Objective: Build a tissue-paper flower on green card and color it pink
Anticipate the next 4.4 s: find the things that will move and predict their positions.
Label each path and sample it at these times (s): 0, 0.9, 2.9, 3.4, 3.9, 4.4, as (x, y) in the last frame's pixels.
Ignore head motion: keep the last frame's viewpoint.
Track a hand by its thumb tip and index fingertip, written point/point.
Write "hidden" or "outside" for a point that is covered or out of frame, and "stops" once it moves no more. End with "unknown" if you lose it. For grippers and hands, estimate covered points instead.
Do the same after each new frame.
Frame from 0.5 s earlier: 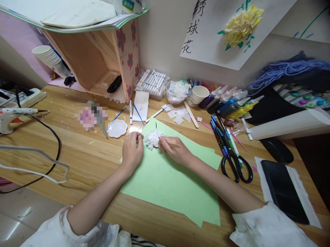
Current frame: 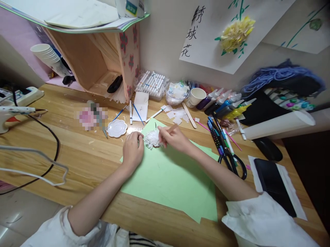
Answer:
wooden craft stick: (168, 131) (198, 126) hidden (186, 141) (192, 143) (192, 145)
left hand: (141, 136)/(143, 138) (138, 136)/(140, 136) (145, 145)/(148, 147) (146, 147)/(150, 149) (174, 134)/(171, 134) (172, 133)/(168, 135)
right hand: (159, 126)/(162, 142) (187, 120)/(187, 121) unknown

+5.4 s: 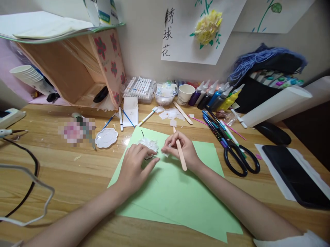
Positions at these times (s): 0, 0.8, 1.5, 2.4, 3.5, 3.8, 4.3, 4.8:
wooden craft stick: (180, 150) (181, 161) (172, 163) (173, 159) (173, 160) (173, 155) (189, 135) (186, 134)
white tissue-paper flower: (148, 146) (144, 151) (144, 151) (145, 150) (146, 151) stops
small white tissue square: (166, 154) (153, 171) (150, 163) (151, 160) hidden hidden hidden hidden
left hand: (156, 158)/(155, 156) (148, 172)/(146, 176) (147, 168)/(148, 172) (149, 166)/(149, 170) (141, 153)/(138, 157) (129, 143)/(129, 148) (127, 141)/(127, 148) (127, 142)/(126, 147)
right hand: (163, 150)/(174, 145) (167, 152)/(160, 159) (158, 158)/(162, 166) (160, 154)/(162, 164) (159, 155)/(162, 164) (158, 149)/(162, 159) (177, 128)/(177, 129) (176, 129)/(178, 128)

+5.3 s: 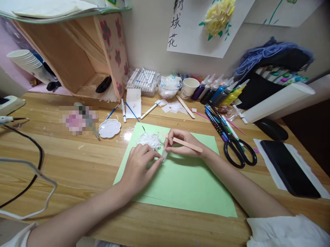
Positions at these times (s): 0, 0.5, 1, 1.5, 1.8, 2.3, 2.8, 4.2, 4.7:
wooden craft stick: (185, 143) (183, 142) (180, 145) (179, 146) (178, 143) (179, 143) (178, 142) (188, 111) (177, 150)
green card sheet: (172, 169) (173, 170) (173, 170) (172, 170) (171, 169) (171, 168) (171, 168) (172, 162) (174, 167)
small white tissue square: (164, 156) (160, 152) (156, 151) hidden hidden hidden hidden hidden hidden
small white tissue square: hidden hidden hidden hidden hidden hidden hidden (175, 111) (160, 156)
left hand: (161, 159)/(161, 158) (157, 154)/(154, 158) (154, 151)/(150, 153) (134, 135)/(137, 133) (133, 136)/(137, 133) (133, 136)/(138, 134) (134, 136)/(138, 134) (132, 137)/(136, 135) (158, 156)/(157, 155)
right hand: (166, 151)/(172, 145) (176, 133)/(180, 154) (169, 140)/(173, 155) (166, 140)/(173, 154) (164, 135)/(170, 151) (165, 135)/(170, 153) (166, 134)/(169, 152) (180, 111)/(182, 111) (164, 155)/(171, 151)

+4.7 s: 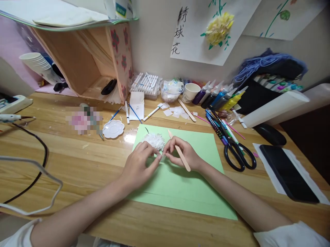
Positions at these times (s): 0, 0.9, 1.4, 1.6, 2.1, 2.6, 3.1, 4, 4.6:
wooden craft stick: (179, 151) (180, 160) (177, 161) (174, 156) (166, 140) (174, 148) (166, 143) (172, 121) (187, 152)
small white tissue square: hidden hidden hidden hidden hidden hidden hidden (167, 112) (165, 155)
left hand: (160, 157)/(159, 156) (155, 154)/(151, 157) (138, 139)/(137, 143) (138, 141)/(138, 143) (139, 142)/(138, 142) (139, 142)/(138, 142) (139, 142)/(138, 142) (138, 140)/(137, 143) (160, 157)/(158, 152)
right hand: (166, 156)/(173, 152) (174, 157)/(167, 165) (166, 158)/(164, 163) (162, 152)/(164, 160) (152, 134)/(158, 150) (163, 140)/(162, 154) (155, 136)/(157, 151) (169, 117)/(167, 118) (170, 151)/(172, 149)

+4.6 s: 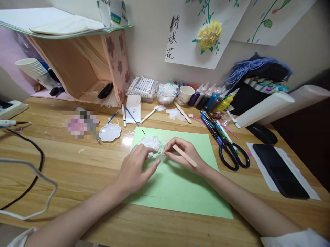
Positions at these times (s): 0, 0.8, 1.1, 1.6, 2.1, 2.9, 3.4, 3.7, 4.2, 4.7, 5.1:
wooden craft stick: (182, 153) (178, 163) (177, 163) (167, 149) (157, 138) (183, 120) (177, 156) (176, 159) (183, 165) (173, 165) (173, 160)
small white tissue square: hidden hidden hidden hidden hidden (172, 116) (160, 164) (157, 161) (156, 156) hidden hidden
left hand: (156, 159)/(155, 154) (153, 155)/(150, 158) (137, 141)/(136, 144) (134, 142)/(136, 142) (133, 142)/(136, 142) (132, 141)/(135, 141) (158, 163)/(156, 166) (158, 165)/(154, 166) (151, 160)/(149, 163) (140, 145)/(139, 145) (133, 141)/(136, 138)
right hand: (166, 153)/(168, 151) (170, 160)/(164, 167) (168, 159)/(163, 165) (158, 143)/(160, 158) (144, 132)/(156, 150) (176, 120)/(175, 120) (161, 163)/(170, 161) (163, 163)/(169, 165) (177, 162)/(167, 170) (162, 163)/(160, 168) (163, 155)/(161, 166)

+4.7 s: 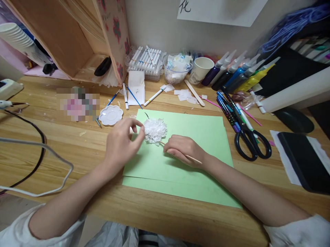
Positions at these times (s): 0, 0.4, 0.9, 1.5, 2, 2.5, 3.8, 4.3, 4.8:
wooden craft stick: (180, 152) (180, 147) (165, 123) (189, 98) (203, 99) (185, 118) (174, 155) (174, 149) (174, 147)
small white tissue square: hidden hidden hidden hidden (171, 119) (171, 119) (155, 153) (155, 148) (155, 147)
small white tissue square: hidden hidden hidden hidden (178, 107) (173, 113) stops
left hand: (142, 130)/(141, 129) (135, 125)/(138, 122) (135, 125)/(138, 122) (135, 123)/(138, 123) (136, 125)/(138, 124) (136, 125)/(139, 124) (151, 152)/(149, 157) (152, 147)/(152, 149) (152, 147)/(154, 147)
right hand: (168, 150)/(164, 155) (169, 142)/(166, 152) (151, 119)/(160, 138) (185, 100)/(183, 100) (186, 101)/(187, 100) (176, 119)/(177, 117) (162, 149)/(160, 156) (163, 144)/(159, 151) (163, 142)/(160, 152)

